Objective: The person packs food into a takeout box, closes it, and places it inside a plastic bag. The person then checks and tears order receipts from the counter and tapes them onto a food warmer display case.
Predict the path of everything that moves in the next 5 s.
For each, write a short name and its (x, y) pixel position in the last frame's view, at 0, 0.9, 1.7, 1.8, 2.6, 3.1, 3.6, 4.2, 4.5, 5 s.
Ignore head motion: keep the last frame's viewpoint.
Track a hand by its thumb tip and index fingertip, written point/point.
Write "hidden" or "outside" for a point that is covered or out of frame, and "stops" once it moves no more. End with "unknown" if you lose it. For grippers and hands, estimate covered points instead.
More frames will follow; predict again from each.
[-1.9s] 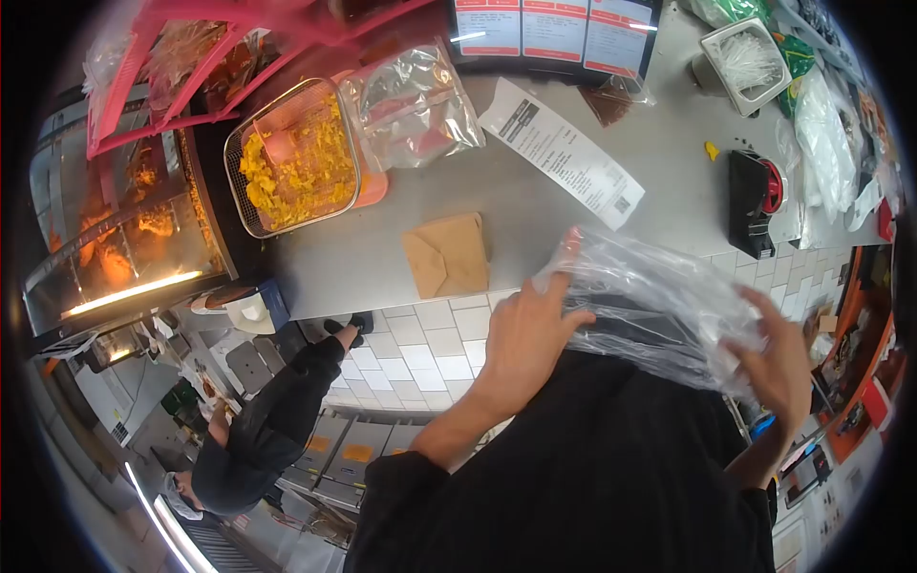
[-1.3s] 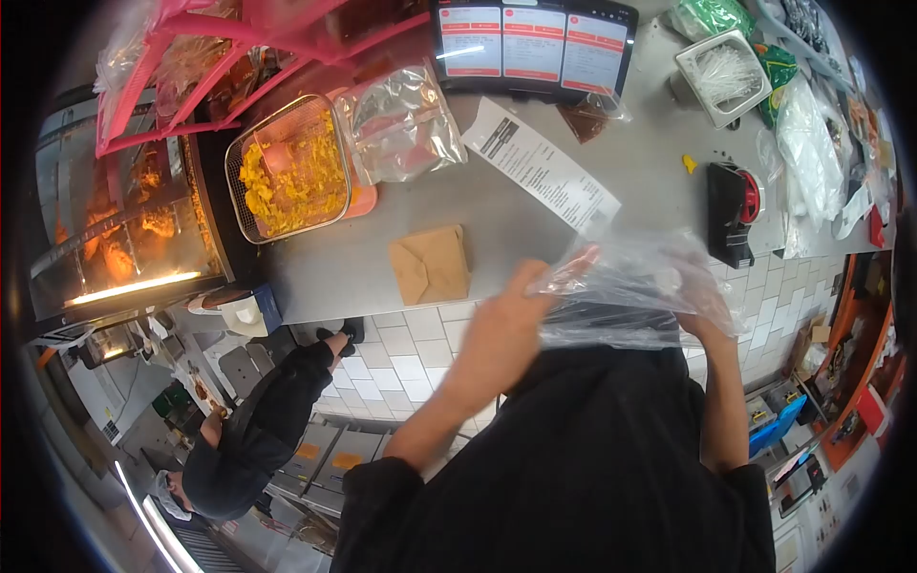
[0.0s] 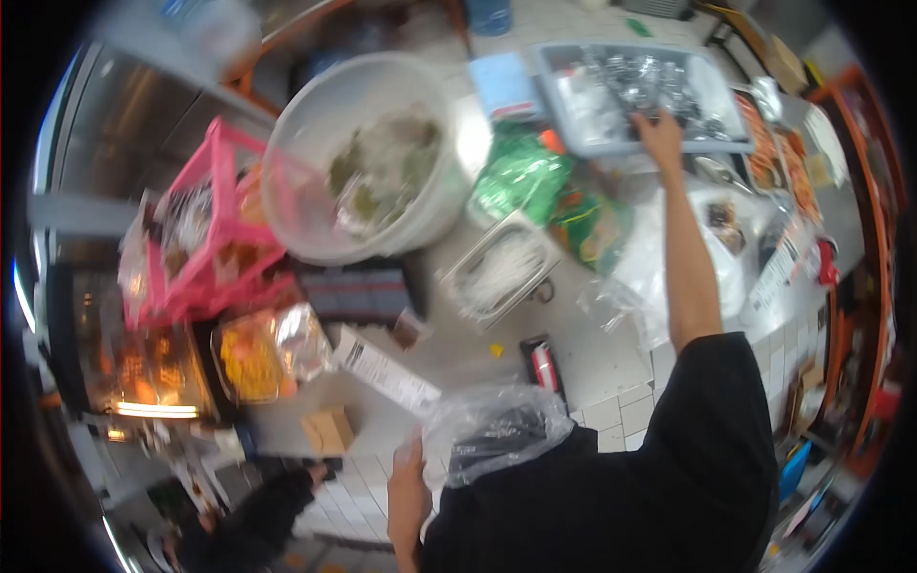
clear plastic bag: (494, 430) (435, 461) hidden hidden (441, 444) (450, 438) (422, 497) (442, 447) (447, 454) (446, 461)
brown paper takeout box: (328, 430) (328, 430) (325, 436) (323, 435) (419, 475) (434, 441) (429, 484) (455, 441) (440, 454) hidden
wrapped black plastic cutlery: (652, 110) hidden hidden hidden hidden (422, 485) (390, 504) (421, 445) hidden hidden
left hand: (419, 470)/(418, 428) (430, 480)/(387, 453) (452, 467)/(453, 453) (447, 465)/(449, 451) (425, 476)/(395, 437) (407, 484)/(387, 451) (360, 509)/(348, 485) (427, 486)/(379, 434) (423, 468)/(402, 438) (421, 471)/(411, 450)
right hand: (637, 111)/(652, 105) (502, 433)/(487, 414) (354, 462)/(308, 446) (350, 464)/(304, 441) (458, 491)/(394, 456) (472, 441)/(420, 424) (460, 537)/(466, 506) (503, 433)/(494, 409) (497, 451)/(498, 425) (450, 437)/(444, 418)

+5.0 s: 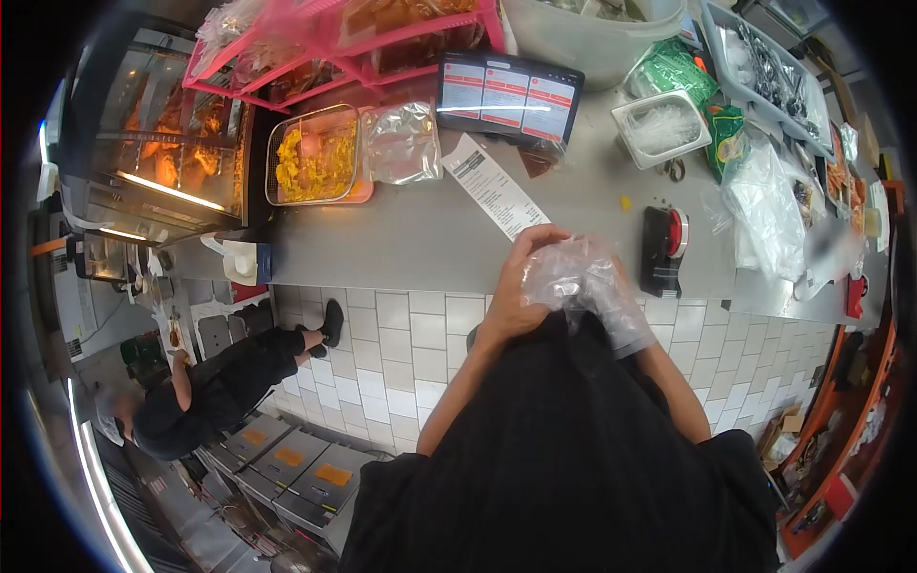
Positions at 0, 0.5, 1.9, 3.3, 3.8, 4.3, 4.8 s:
clear plastic bag: (577, 284) (540, 311) (506, 284) (256, 248) (259, 260) (340, 277) (362, 287)
brown paper takeout box: hidden hidden (530, 286) (285, 250) (288, 254) (362, 278) (384, 272)
left hand: (567, 276)/(565, 245) (423, 266)/(434, 250) (516, 307)/(505, 267) (245, 244)/(264, 198) (246, 235)/(276, 211) (340, 254)/(349, 230) (374, 284)/(377, 263)
right hand: (573, 266)/(571, 245) (539, 307)/(532, 269) (474, 280)/(474, 270) (305, 291)/(348, 190) (321, 292)/(300, 298) (455, 175)/(484, 131) (653, 141)/(674, 141)

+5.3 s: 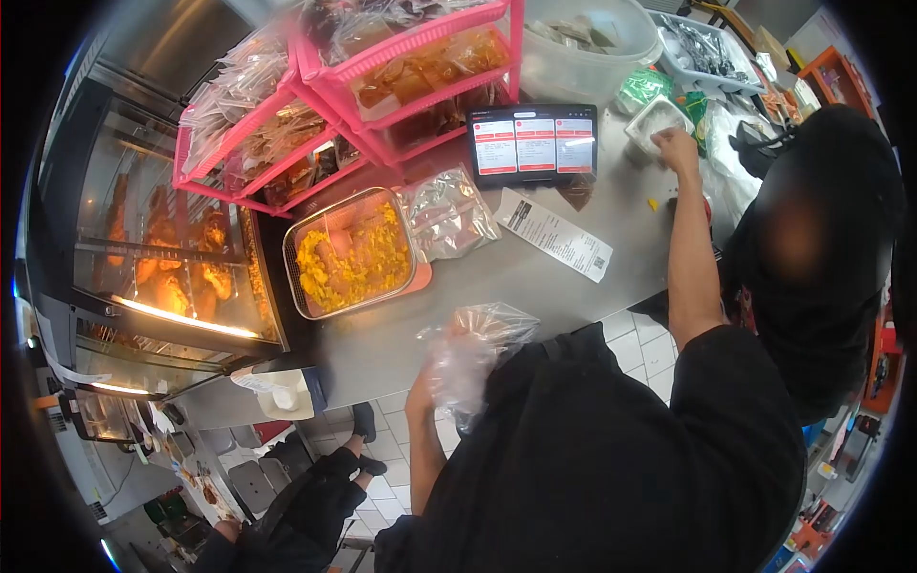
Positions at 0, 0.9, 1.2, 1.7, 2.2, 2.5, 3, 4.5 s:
clear plastic bag: (473, 351) (465, 355) (465, 362) (462, 366) (414, 340) (429, 339) (434, 339) (418, 348)
brown paper takeout box: (494, 329) (484, 328) hidden hidden hidden (466, 327) (471, 328) hidden
left hand: (465, 358)/(464, 338) (468, 356)/(460, 336) (470, 368)/(462, 350) (472, 365)/(466, 349) (450, 334)/(450, 330) (459, 340)/(454, 331) (460, 338)/(456, 331) (471, 339)/(470, 327)
right hand: (660, 133)/(663, 131) (627, 182)/(623, 179) (473, 330)/(472, 327) (479, 336)/(476, 331) (468, 338)/(460, 331) (494, 232)/(502, 186) (495, 183)/(498, 144) (479, 388)/(432, 388)

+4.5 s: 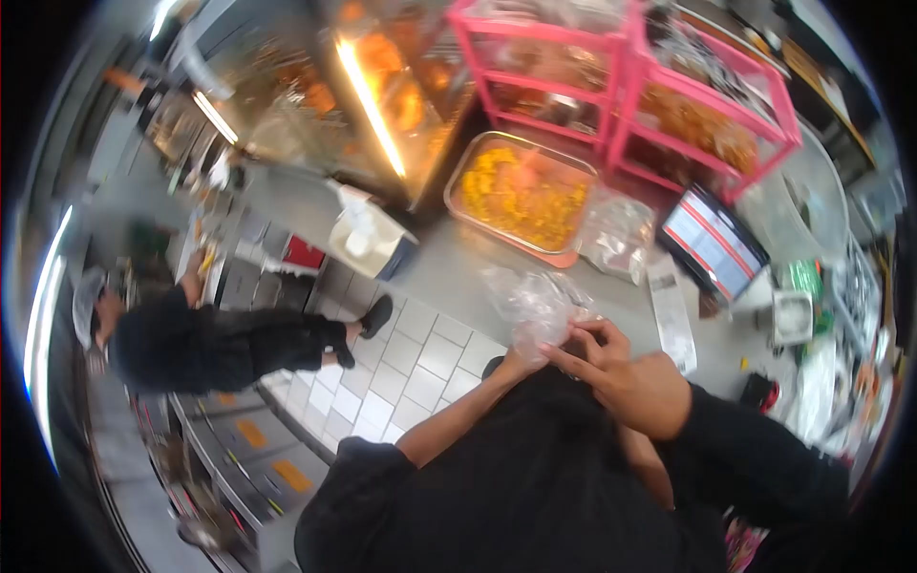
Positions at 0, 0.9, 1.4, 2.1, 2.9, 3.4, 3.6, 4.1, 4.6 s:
clear plastic bag: (537, 305) (548, 312) (537, 319) (578, 323) stops
brown paper takeout box: hidden hidden (562, 339) (581, 340) (573, 330) stops
short printed order receipt: (669, 312) (669, 312) (669, 312) (669, 312) (650, 343) (666, 417) (661, 428) (672, 443) (682, 461)
strip of tape: hidden hidden hidden hidden hidden hidden (763, 427) (709, 490) (710, 498)
left hand: (567, 335)/(572, 326) (567, 336)/(572, 332) (419, 369)/(422, 364) (575, 354)/(569, 327) (711, 332)/(713, 317) (727, 446)/(737, 426) (708, 460)/(721, 444) (722, 469)/(717, 464) (748, 448)/(733, 416)
right hand: (587, 371)/(568, 340) (593, 333)/(589, 344) (689, 277)/(704, 263) (711, 363)/(723, 362) (707, 440)/(712, 428) (756, 427)/(749, 425) (759, 435)/(751, 436) (705, 498)/(695, 499) (708, 509)/(699, 509)

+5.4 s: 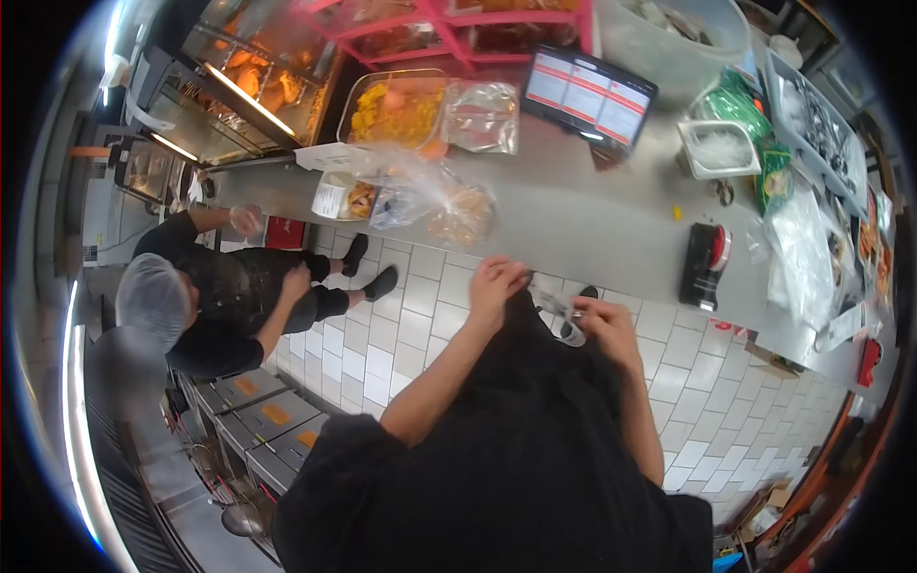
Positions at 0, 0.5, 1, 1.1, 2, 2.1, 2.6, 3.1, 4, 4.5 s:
clear plastic bag: (430, 201) (429, 197) (429, 203) (430, 205) (620, 253) (719, 295) (840, 351) (834, 345) hidden hidden
brown paper takeout box: (461, 213) (467, 210) (475, 213) (474, 217) (641, 303) (724, 344) (829, 366) (826, 364) hidden hidden
short printed order receipt: (556, 312) (468, 252) (476, 253) (474, 253) (593, 313) (668, 336) (798, 374) hidden hidden hidden
left hand: (516, 267)/(507, 260) (419, 219)/(419, 212) (435, 237)/(434, 223) (434, 247)/(434, 227) (642, 254)/(634, 218) (731, 294)/(726, 257) (831, 369)/(839, 348) (870, 299)/(872, 279) unknown
right hand: (586, 319)/(581, 327) (487, 227)/(491, 236) (493, 230)/(494, 211) (491, 243)/(486, 219) (668, 417)/(672, 405) (679, 446)/(686, 437) (694, 493)/(696, 488) (703, 502)/(700, 496) (822, 492)/(821, 489) unknown

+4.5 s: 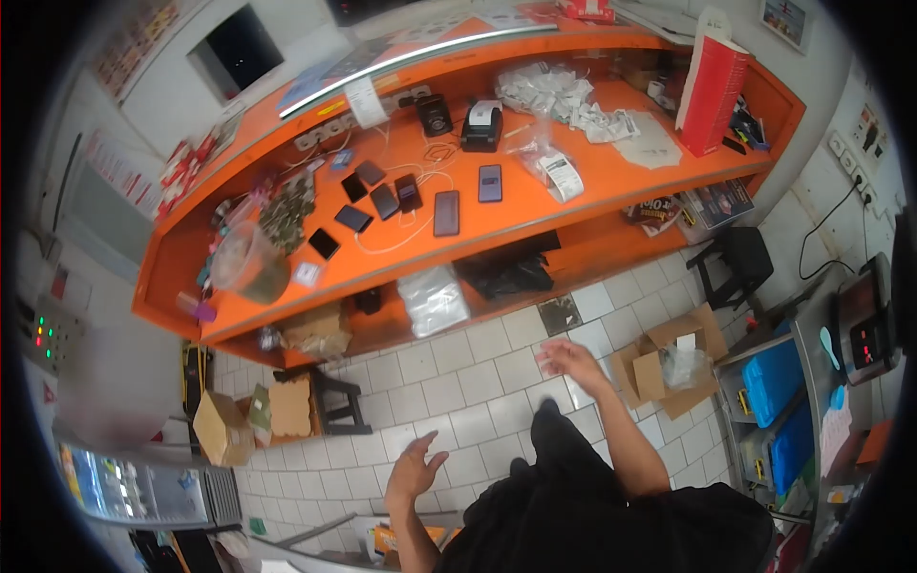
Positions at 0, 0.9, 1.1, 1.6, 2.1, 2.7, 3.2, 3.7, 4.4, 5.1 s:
long printed order receipt: hidden (478, 108) (475, 120) (485, 97) (452, 117) (451, 113) (493, 145) (501, 142) (495, 145) (462, 158)
torn-off receipt section: hidden hidden hidden (507, 112) (485, 132) (492, 124) (529, 141) (532, 140) (530, 135) (524, 103)
left hand: (446, 454)/(432, 435) (490, 131)/(494, 118) (493, 145)/(490, 138) (455, 81)/(477, 79) (415, 104)/(425, 97) (419, 86)/(418, 83) (504, 135)/(503, 141) (507, 136)/(508, 143) (509, 140)/(508, 143) (469, 149)/(468, 148)
right hand: (551, 350)/(544, 347) (482, 93)/(488, 87) (497, 124)/(495, 116) (519, 118)/(518, 117) (499, 130)/(497, 131) (498, 138)/(494, 146) (514, 136)/(521, 145) (513, 130)/(520, 141) (517, 137)/(519, 139) (514, 96)/(513, 92)

